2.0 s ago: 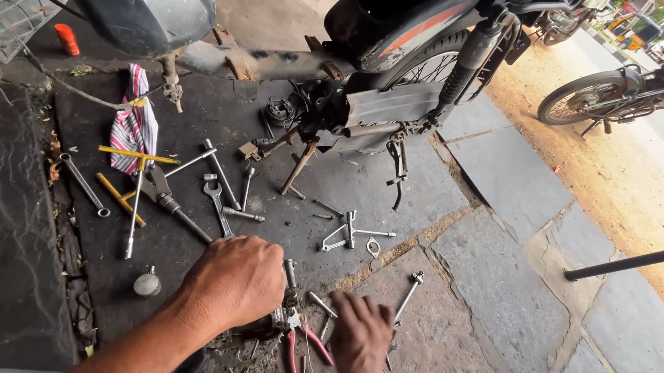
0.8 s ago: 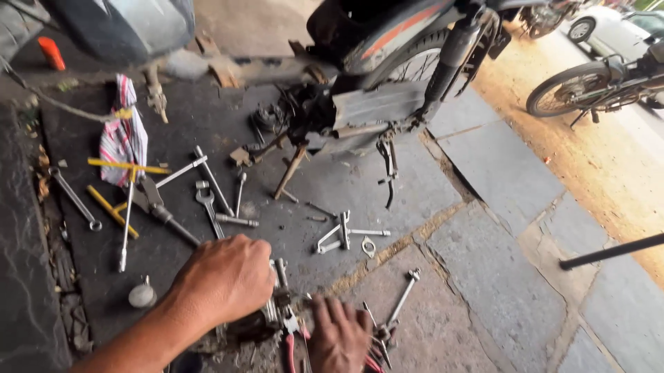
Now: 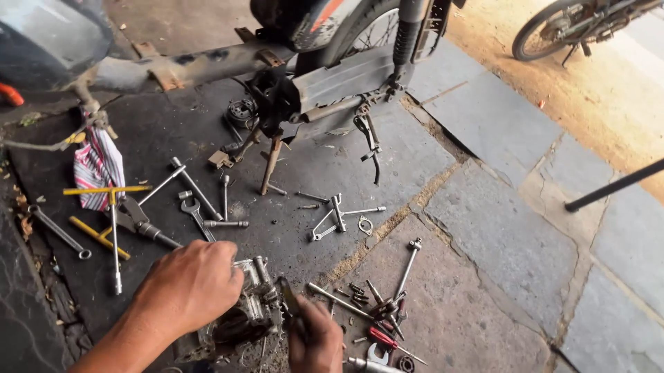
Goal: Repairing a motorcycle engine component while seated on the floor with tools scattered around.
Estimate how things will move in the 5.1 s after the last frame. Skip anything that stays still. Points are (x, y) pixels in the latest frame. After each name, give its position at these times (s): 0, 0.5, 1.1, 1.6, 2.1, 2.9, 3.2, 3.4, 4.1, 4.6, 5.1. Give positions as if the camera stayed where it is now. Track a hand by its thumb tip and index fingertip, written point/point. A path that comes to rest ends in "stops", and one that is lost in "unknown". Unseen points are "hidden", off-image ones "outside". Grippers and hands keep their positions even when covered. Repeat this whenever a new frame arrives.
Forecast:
silver engine crankcase: (243, 309) (256, 311) (254, 319) (249, 325) (241, 336) (250, 337) (241, 340) (241, 335) (258, 334) stops
flat metal scraper blade: (289, 300) (277, 332) (249, 372) outside outside outside outside outside (266, 365) (281, 359) (263, 365)
left hand: (231, 267)/(218, 282) (238, 265)/(220, 271) (237, 273)/(223, 273) (207, 319)/(204, 304) (186, 328)/(192, 312) (203, 341)/(210, 315) (193, 344)/(205, 312) (190, 347)/(198, 318) (216, 338)/(222, 306) (217, 336)/(222, 308) (210, 341)/(217, 317)
right hand: (301, 315)/(297, 297) (275, 352)/(275, 348) (266, 360)/(275, 354) unknown

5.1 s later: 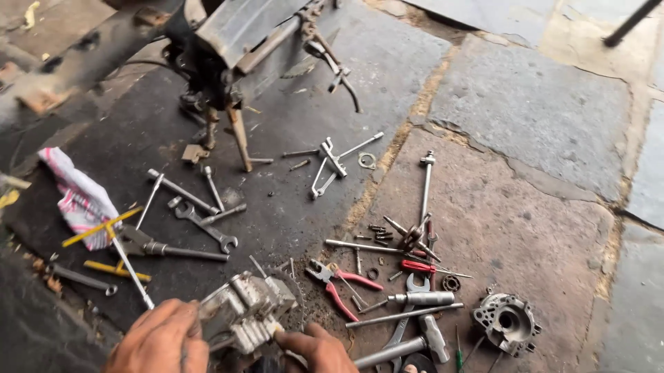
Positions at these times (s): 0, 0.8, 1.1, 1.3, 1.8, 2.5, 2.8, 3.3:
silver engine crankcase: (243, 315) (239, 310) (236, 312) (237, 312) (240, 308) (237, 310) (237, 303) (236, 304)
flat metal scraper blade: (278, 333) (275, 322) (271, 325) (279, 326) (272, 317) (304, 308) (278, 334) (310, 311)
left hand: (192, 334)/(189, 310) (199, 319)/(198, 305) (196, 319)/(194, 311) (192, 315)/(194, 305) (198, 307)/(195, 289) (191, 307)/(190, 296) (192, 297)/(191, 292) (192, 295)/(188, 286)
right hand: (293, 360)/(285, 345) (287, 343)/(283, 326) (288, 342)/(290, 337) (297, 346)/(291, 330) (286, 340)/(286, 322) (304, 320)/(298, 315) (285, 344)/(285, 345) (320, 334)/(317, 327)

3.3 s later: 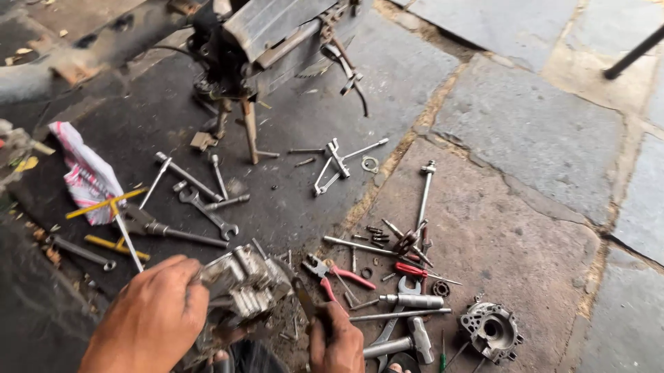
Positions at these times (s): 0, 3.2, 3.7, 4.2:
silver engine crankcase: (239, 290) (254, 300) (246, 307) (248, 308)
flat metal scraper blade: (307, 304) hidden hidden (285, 327)
left hand: (198, 279)/(193, 271) (201, 309)/(207, 282) (203, 327)/(217, 294) (205, 330)/(217, 298)

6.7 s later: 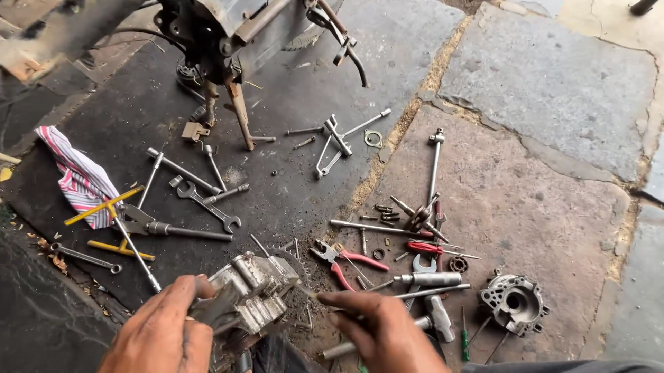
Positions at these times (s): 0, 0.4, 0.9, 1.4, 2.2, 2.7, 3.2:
silver engine crankcase: (247, 298) (249, 301) (251, 303) (249, 298) (236, 290) (243, 286) (236, 286)
flat metal scraper blade: (314, 296) (280, 330) (285, 332) (287, 315) (280, 294) (291, 286) hidden
left hand: (186, 320)/(200, 294) (187, 319)/(199, 299) (195, 322)/(209, 297) (194, 317)/(206, 286) (202, 306)/(205, 277) (214, 299)/(212, 275) (201, 294)/(207, 269)
right hand: (328, 334)/(315, 310) (298, 346)/(291, 321) (298, 342)/(296, 330) (300, 326)/(293, 319) (297, 333)/(289, 304) (311, 322)/(302, 297) (321, 317)/(310, 299)

